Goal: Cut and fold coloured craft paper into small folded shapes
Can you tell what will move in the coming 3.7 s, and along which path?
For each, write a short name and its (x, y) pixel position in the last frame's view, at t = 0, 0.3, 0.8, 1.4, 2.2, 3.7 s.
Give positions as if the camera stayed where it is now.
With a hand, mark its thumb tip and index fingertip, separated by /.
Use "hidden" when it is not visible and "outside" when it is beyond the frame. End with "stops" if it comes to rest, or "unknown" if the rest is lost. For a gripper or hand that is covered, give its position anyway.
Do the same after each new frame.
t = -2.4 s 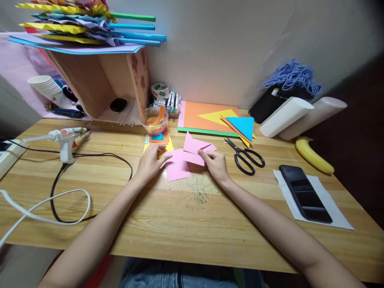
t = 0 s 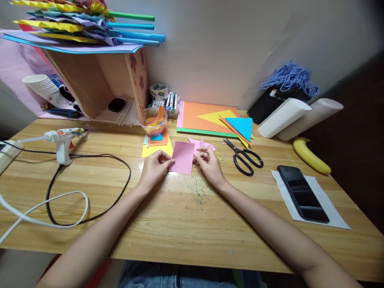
left hand: (174, 161)/(170, 162) (173, 158)/(168, 158) (176, 160)/(173, 160) (175, 154)/(174, 161) (176, 157)/(176, 159) (183, 160)/(186, 166)
right hand: (196, 155)/(198, 151) (197, 155)/(198, 151) (194, 159)/(192, 158) (191, 163)/(193, 147) (197, 154)/(192, 150) (191, 170)/(179, 156)

